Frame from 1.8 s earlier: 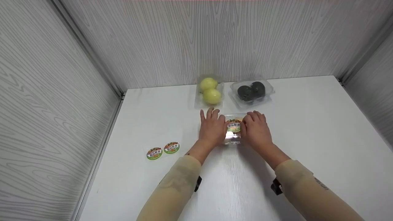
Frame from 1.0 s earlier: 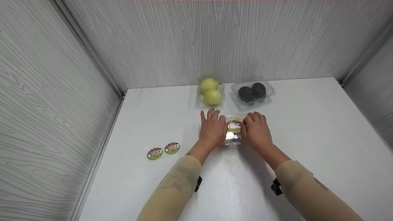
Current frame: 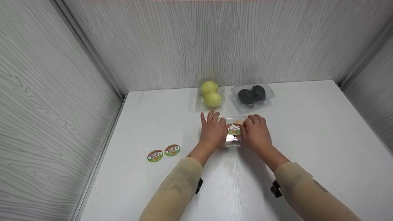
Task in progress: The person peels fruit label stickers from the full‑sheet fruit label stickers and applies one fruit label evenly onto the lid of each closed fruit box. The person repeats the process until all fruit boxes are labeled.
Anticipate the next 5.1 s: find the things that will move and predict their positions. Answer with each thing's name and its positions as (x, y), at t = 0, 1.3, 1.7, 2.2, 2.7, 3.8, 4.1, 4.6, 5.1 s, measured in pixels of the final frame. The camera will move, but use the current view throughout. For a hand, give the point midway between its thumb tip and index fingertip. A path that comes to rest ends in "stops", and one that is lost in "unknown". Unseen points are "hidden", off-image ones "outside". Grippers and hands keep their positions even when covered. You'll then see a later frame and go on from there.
right hand: (241, 124) (238, 115) stops

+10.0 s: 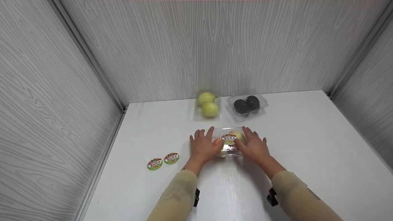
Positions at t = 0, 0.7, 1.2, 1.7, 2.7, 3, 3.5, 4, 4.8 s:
clear plastic box of peaches: (229, 142) (229, 143) (229, 143) (229, 142) (232, 143) (236, 143) (246, 143) (254, 143) (265, 140)
left hand: (215, 131) (217, 132) (217, 141) (217, 144) (220, 145) (225, 145) (235, 145) (243, 144) (254, 141)
right hand: (237, 130) (238, 133) (239, 142) (239, 143) (242, 145) unknown

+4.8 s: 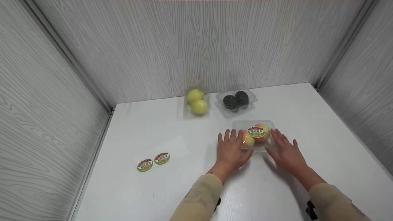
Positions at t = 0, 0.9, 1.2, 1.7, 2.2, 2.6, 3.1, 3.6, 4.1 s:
clear plastic box of peaches: (254, 135) (265, 128) (268, 126) (274, 123) (277, 120) (280, 118) stops
left hand: (243, 137) (254, 130) (257, 128) (261, 123) (266, 120) (269, 118) unknown
right hand: (266, 136) (278, 128) (281, 125) (286, 121) unknown

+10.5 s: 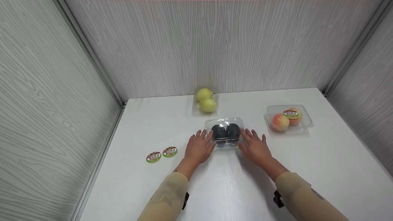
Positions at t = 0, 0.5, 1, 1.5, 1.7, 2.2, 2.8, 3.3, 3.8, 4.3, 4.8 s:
right hand: (237, 133) (237, 135) (237, 136) (234, 133) (225, 131) (188, 137) (175, 150) (178, 152) stops

